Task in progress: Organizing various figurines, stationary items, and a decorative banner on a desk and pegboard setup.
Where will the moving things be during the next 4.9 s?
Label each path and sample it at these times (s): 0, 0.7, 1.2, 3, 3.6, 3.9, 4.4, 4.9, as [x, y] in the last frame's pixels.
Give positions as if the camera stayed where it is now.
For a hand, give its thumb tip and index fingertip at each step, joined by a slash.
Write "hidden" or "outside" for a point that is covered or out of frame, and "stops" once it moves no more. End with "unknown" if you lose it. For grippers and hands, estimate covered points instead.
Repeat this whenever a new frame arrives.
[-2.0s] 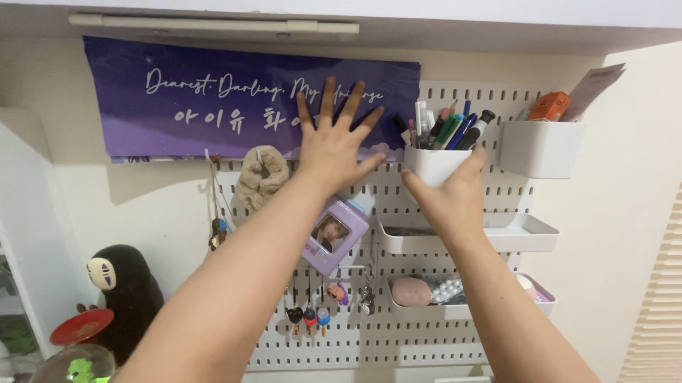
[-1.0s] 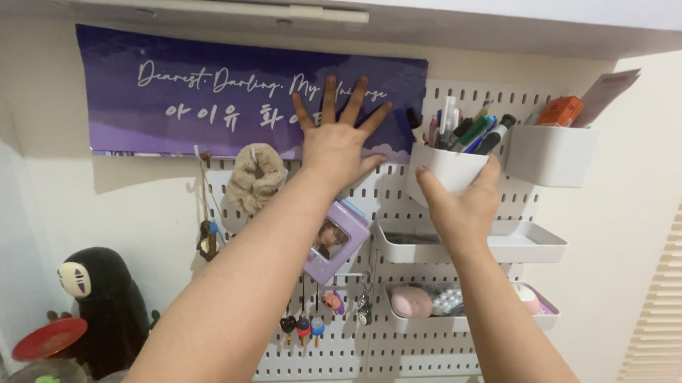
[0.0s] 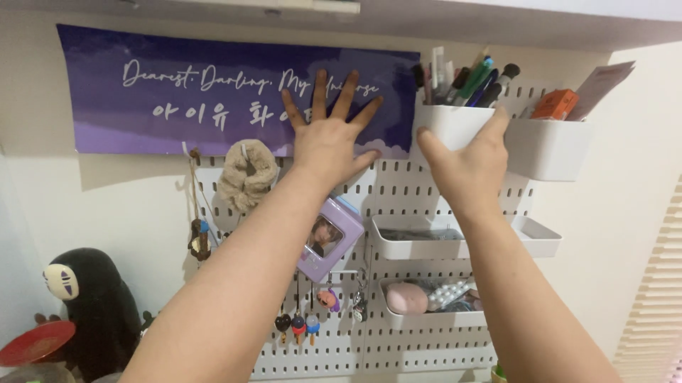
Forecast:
white pen cup with pens: [455, 124] [446, 128] [444, 129] [419, 127] stops
left hand: [376, 159]/[380, 100] [375, 160]/[380, 101] [375, 160]/[379, 101] [71, 141]/[36, 120] [67, 126]/outside [144, 146]/[19, 123] [245, 212]/[193, 159] [300, 276]/[260, 220]
right hand: [426, 132]/[496, 103] [416, 138]/[493, 106] [412, 144]/[483, 110] unknown

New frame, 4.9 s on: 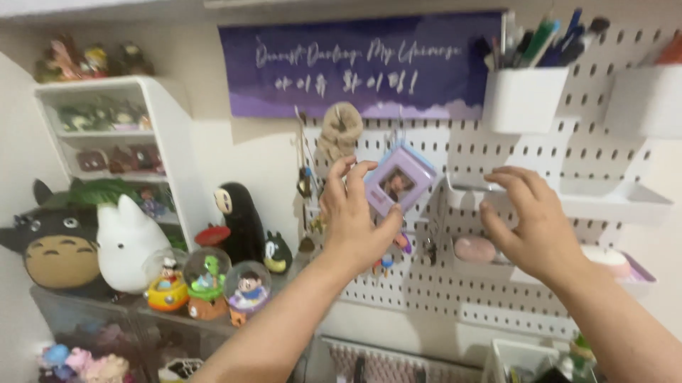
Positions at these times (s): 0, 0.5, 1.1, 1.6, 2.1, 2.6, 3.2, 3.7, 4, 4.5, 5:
black zip wallet: hidden outside outside outside [550, 361] [635, 254] [613, 182] [627, 199] [630, 204] [625, 208] [625, 205]
left hand: [394, 211]/[371, 164] [426, 265]/[420, 245] outside outside/[490, 380] [530, 370]/[509, 330] [542, 245]/[524, 214] [544, 200]/[548, 181] [575, 174]/[559, 170] [610, 185]/[592, 173] [610, 221]/[593, 183] [606, 227]/[592, 184]
right hand: [484, 209]/[488, 180] [591, 263]/[600, 248] outside outside/[592, 381] outside/[574, 341] [665, 277]/[669, 257] [646, 175]/[633, 187] [658, 186]/[653, 201] [638, 194]/[673, 227] [629, 214]/[644, 212] [633, 220]/[640, 206]

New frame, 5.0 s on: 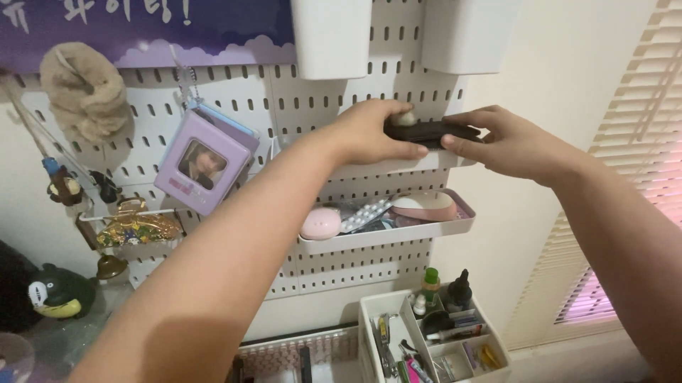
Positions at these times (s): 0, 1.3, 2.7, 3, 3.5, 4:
black zip wallet: [432, 133] [435, 124] [425, 118] [425, 117] [422, 180] [423, 284]
left hand: [422, 157]/[408, 109] [414, 103]/[390, 134] [409, 124]/[397, 109] [403, 130]/[393, 111] [369, 206]/[382, 144] [344, 325]/[356, 315]
right hand: [443, 144]/[449, 125] [462, 100]/[469, 96] [451, 97]/[454, 90] [436, 122]/[454, 116] [439, 189]/[479, 153] [430, 307]/[439, 242]

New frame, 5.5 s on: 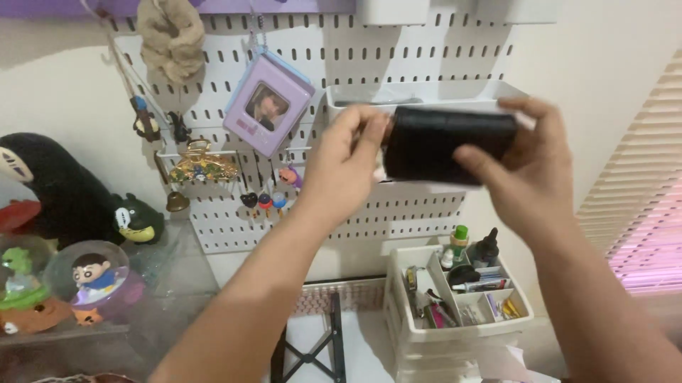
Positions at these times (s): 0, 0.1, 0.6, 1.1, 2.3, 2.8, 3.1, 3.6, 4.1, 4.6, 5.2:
black zip wallet: [450, 146] [493, 80] [525, 46] [514, 60] [498, 26] [498, 26] [498, 26] [498, 26] [498, 26] [502, 54] [502, 60]
keychain in dark plastic packet: [373, 102] hidden hidden hidden [395, 109] [397, 94] [400, 84] [398, 75] [412, 68] [425, 61] [435, 63]
left hand: [381, 122]/[387, 125] [411, 79]/[411, 73] [437, 73]/[442, 59] [448, 86]/[436, 75] [367, 122]/[374, 98] [375, 112]/[380, 85] [375, 104]/[375, 69] [375, 81]/[372, 65] [389, 63]/[394, 46] [408, 56]/[405, 48] [422, 74]/[412, 73]
right hand: [461, 154]/[498, 106] [487, 101]/[532, 53] [506, 71]/[531, 40] [505, 69]/[520, 75] [443, 85]/[449, 105] [427, 92]/[426, 81] [444, 85]/[443, 66] [443, 42]/[444, 43] [466, 47]/[462, 49] [500, 69]/[525, 59] [497, 64]/[510, 58]

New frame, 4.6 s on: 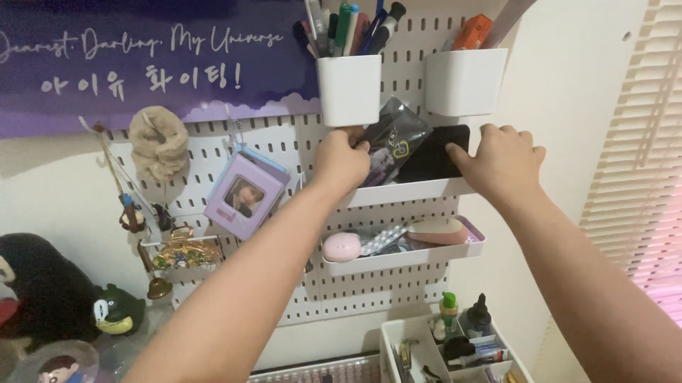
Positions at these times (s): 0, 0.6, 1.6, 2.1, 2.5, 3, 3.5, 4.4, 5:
black zip wallet: [437, 153] [448, 148] [452, 149] [484, 166] stops
keychain in dark plastic packet: [388, 143] [400, 141] [402, 143] [412, 152] stops
left hand: [369, 144]/[367, 136] [387, 155]/[377, 154] [389, 146]/[371, 154] [372, 201]/[372, 192] [355, 351]/[356, 344] outside outside outside [438, 136]/[424, 126]
right hand: [452, 149]/[474, 139] [451, 143]/[463, 136] [463, 139]/[476, 134] [500, 178]/[505, 175] [480, 301]/[479, 293] outside outside outside [534, 116]/[529, 113]

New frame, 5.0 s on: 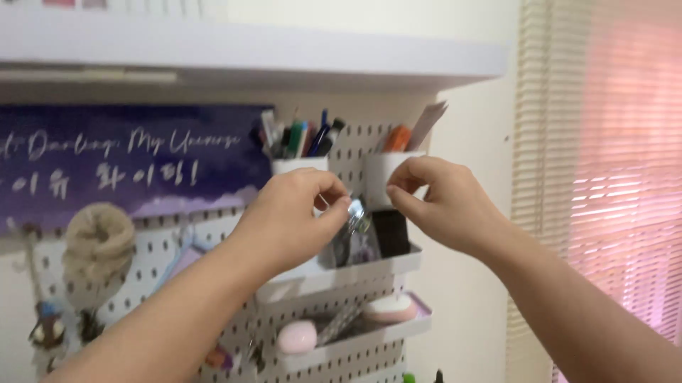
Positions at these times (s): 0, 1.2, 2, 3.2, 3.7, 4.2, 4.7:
keychain in dark plastic packet: [357, 234] [357, 234] [357, 234] [346, 227] [290, 243] [286, 242] [271, 245]
pink and white concert tickets: [426, 126] [531, 101] [301, 283] [398, 169] [386, 179] [351, 199] [345, 207]
left hand: [348, 203]/[343, 199] [360, 175]/[366, 192] [301, 269]/[293, 259] [333, 244]/[324, 242] [259, 258]/[253, 251] [254, 265]/[253, 261] [250, 266]/[246, 260]
right hand: [394, 193]/[395, 191] [528, 128]/[533, 125] [320, 307]/[316, 293] [394, 201]/[398, 205] [380, 207]/[386, 212] [355, 219]/[358, 223] [350, 226]/[356, 230]

